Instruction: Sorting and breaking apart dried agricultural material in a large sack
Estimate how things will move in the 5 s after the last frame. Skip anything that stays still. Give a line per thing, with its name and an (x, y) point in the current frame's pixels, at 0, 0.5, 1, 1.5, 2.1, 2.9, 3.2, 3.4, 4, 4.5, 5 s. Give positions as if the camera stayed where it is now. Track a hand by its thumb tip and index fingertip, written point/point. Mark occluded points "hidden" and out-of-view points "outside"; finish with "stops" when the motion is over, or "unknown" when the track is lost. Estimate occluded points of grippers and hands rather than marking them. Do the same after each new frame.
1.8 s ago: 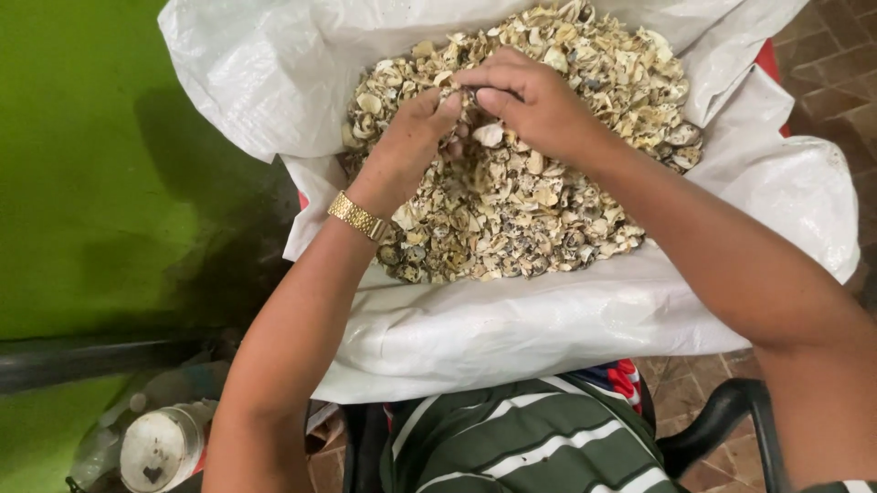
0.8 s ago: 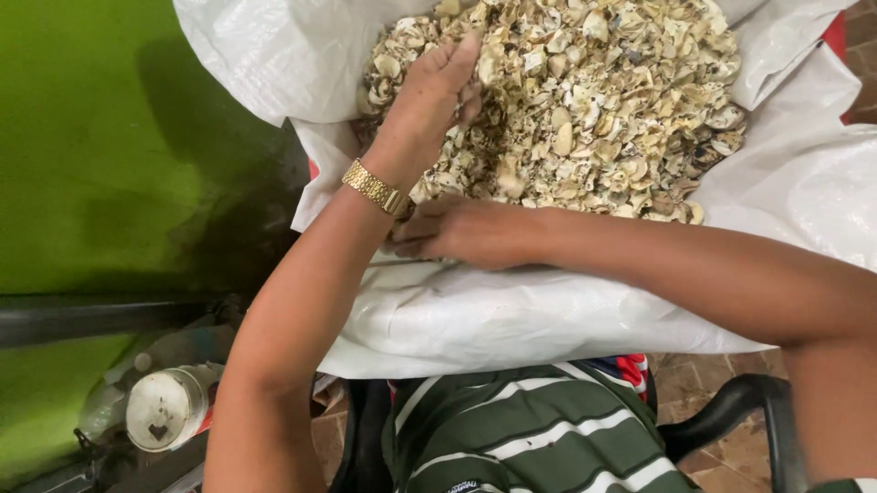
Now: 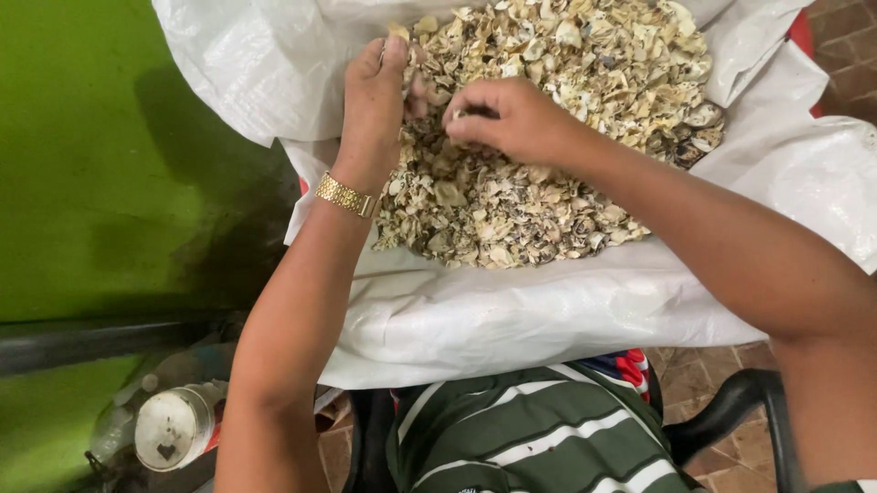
handful of dried beige flakes: (408, 71) (468, 77) (459, 73) (409, 63) (414, 66) (472, 96) (464, 82) (447, 80) (455, 104) (461, 104) (466, 105)
left hand: (398, 40)/(421, 56) (505, 94)/(486, 55) (469, 76)/(469, 73) (436, 44)/(418, 73) (437, 64)/(441, 53) (471, 77)/(472, 117) (487, 84)/(488, 100) (456, 70)/(456, 85) (443, 48)/(470, 82) (452, 52)/(486, 119) (463, 67)/(479, 89)
right hand: (453, 129)/(454, 138) (477, 65)/(468, 58) (480, 49)/(459, 53) (440, 157)/(446, 166) (458, 186)/(456, 181) (484, 78)/(494, 101) (483, 81)/(471, 66) (480, 93)/(458, 67) (469, 88)/(479, 94) (465, 93)/(467, 89) (469, 77)/(456, 26)

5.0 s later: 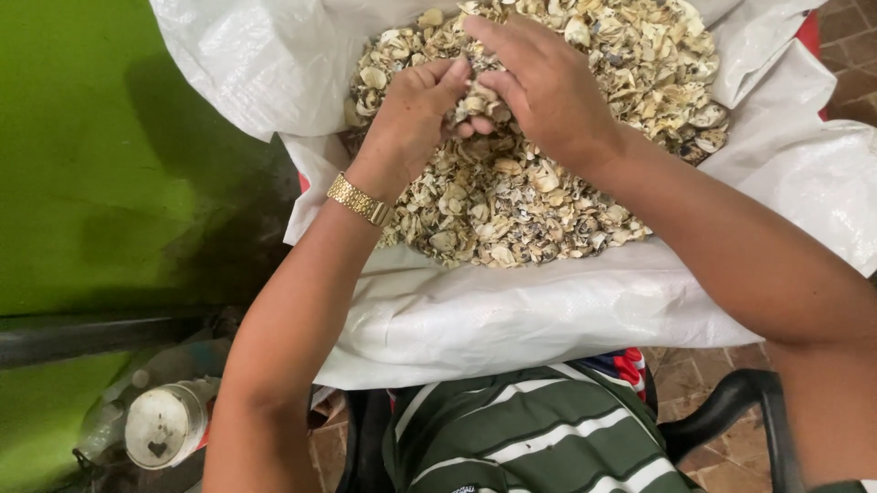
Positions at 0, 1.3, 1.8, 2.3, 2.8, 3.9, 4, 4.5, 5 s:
handful of dried beige flakes: (474, 103) (424, 79) (426, 67) (487, 84) (478, 82) (422, 83) (427, 79) (425, 74) (476, 89)
left hand: (471, 64)/(487, 87) (412, 21)/(438, 74) (417, 38)/(445, 49) (525, 91)/(498, 47) (485, 71)/(494, 69) (413, 15)/(432, 93) (458, 44)/(423, 43) (426, 47)/(441, 66) (488, 80)/(468, 114)
right hand: (478, 74)/(466, 21) (445, 244)/(397, 246) (449, 185)/(441, 186) (489, 65)/(490, 69) (493, 55)/(486, 76) (440, 243)/(405, 243) (449, 240)/(430, 239) (478, 98)/(481, 117) (490, 70)/(483, 85)

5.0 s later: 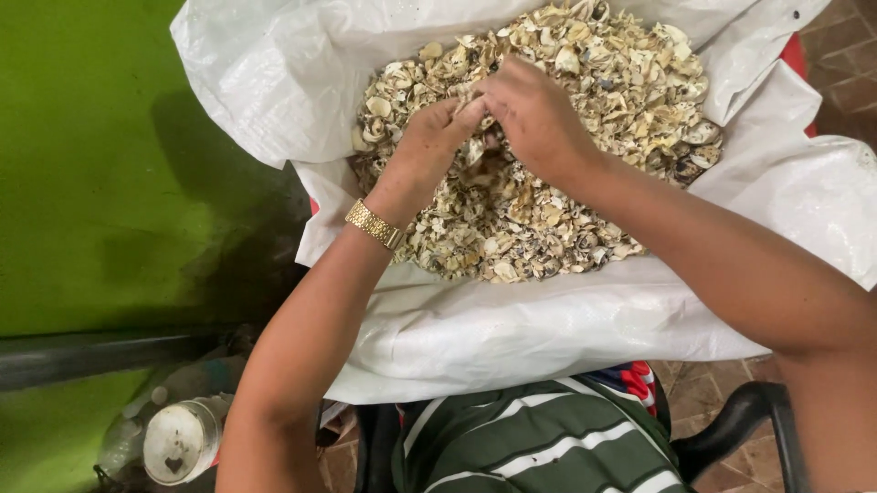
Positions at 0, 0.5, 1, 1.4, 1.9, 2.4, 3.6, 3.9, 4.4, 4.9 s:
handful of dried beige flakes: (473, 115) (472, 114) (454, 116) (424, 110) (424, 106) (426, 104) (430, 95) (433, 99) (429, 104) (414, 91)
left hand: (484, 106)/(466, 138) (471, 89)/(480, 141) (467, 89)/(468, 112) (410, 58)/(442, 71) (429, 63)/(427, 94) (442, 74)/(425, 105) (431, 75)/(435, 93) (423, 70)/(437, 115) (435, 81)/(450, 99) (432, 76)/(439, 82)
right hand: (486, 97)/(480, 111) (482, 111)/(501, 126) (470, 105)/(457, 43) (432, 276)/(424, 272) (445, 233)/(448, 226) (473, 142)/(467, 131) (439, 216)/(457, 209) (466, 238)/(451, 236) (489, 136)/(483, 155) (489, 162)/(490, 173)

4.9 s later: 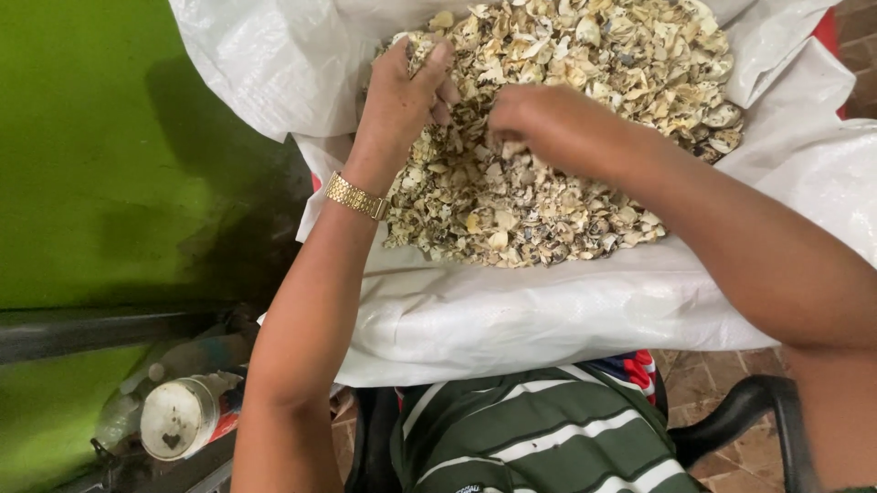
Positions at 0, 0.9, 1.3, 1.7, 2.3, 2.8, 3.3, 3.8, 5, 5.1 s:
handful of dried beige flakes: (428, 63) (427, 65) (435, 75) (428, 62) (429, 46) (445, 75) (435, 65) (443, 69) (439, 68) (435, 67)
left hand: (448, 47)/(454, 55) (435, 44)/(438, 76) (445, 31)/(433, 86) (434, 48)/(455, 35) (450, 27)/(429, 75) (464, 67)/(448, 92) (436, 82)/(446, 54) (438, 93)/(457, 67) (453, 79)/(453, 75) (452, 75)/(450, 74)
right hand: (503, 142)/(503, 153) (452, 243)/(441, 237) (503, 95)/(506, 119) (524, 103)/(475, 94) (434, 254)/(392, 234) (474, 120)/(471, 121) (457, 107)/(470, 120) (510, 125)/(465, 104) (470, 240)/(439, 232) (477, 219)/(454, 214)

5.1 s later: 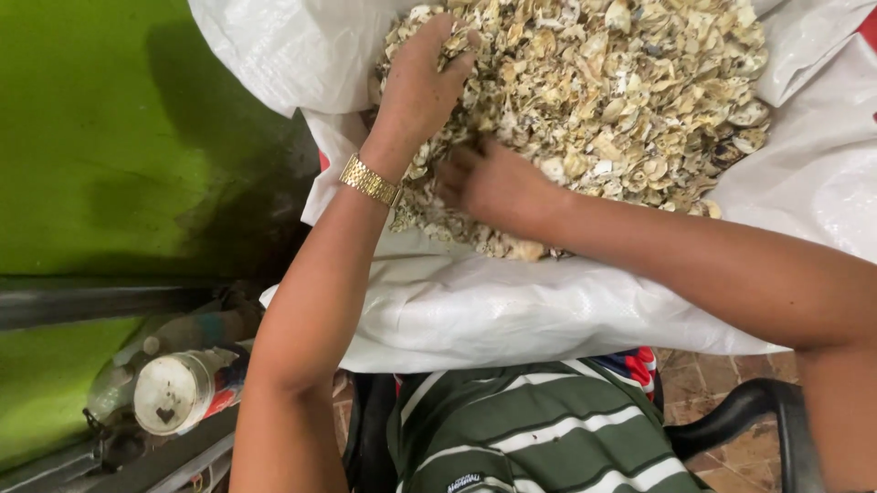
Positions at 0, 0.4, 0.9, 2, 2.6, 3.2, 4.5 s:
handful of dried beige flakes: (456, 44) (465, 52) (501, 72) (502, 87) (483, 53) (485, 43) (438, 25)
left hand: (473, 53)/(472, 51) (472, 67)/(478, 68) (523, 67)/(524, 83) (512, 61)/(495, 100) (477, 36)/(481, 59) (484, 25)/(480, 42) outside/(460, 50)
right hand: (489, 206)/(466, 200) (508, 100)/(480, 98) (538, 60)/(521, 65) (510, 77)/(515, 73) (525, 78)/(500, 66) (518, 38)/(516, 60) (516, 44)/(494, 50)

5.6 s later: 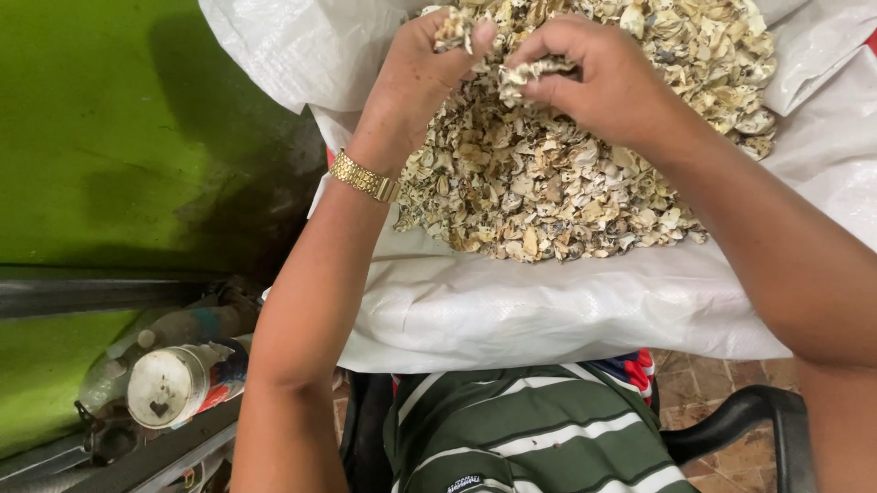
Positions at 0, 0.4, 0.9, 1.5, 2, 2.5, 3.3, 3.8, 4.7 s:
handful of dried beige flakes: (456, 32) (454, 27) (454, 46) (436, 60) (461, 53) (508, 26) (543, 64) (554, 67) (555, 73)
left hand: (497, 31)/(475, 55) (487, 14)/(467, 54) (482, 38)/(451, 42) (446, 79)/(431, 49) (479, 54)/(455, 32) (513, 27)/(513, 14) (561, 95)/(552, 43) (558, 77)/(542, 67) (528, 59)/(529, 83)
right hand: (526, 86)/(516, 75) (550, 27)/(580, 73) (494, 222)/(462, 216) (509, 275)/(500, 259) (492, 167)/(493, 146) (545, 65)/(535, 28) (556, 57)/(557, 68) (570, 45)/(557, 71) (558, 67)/(549, 108)

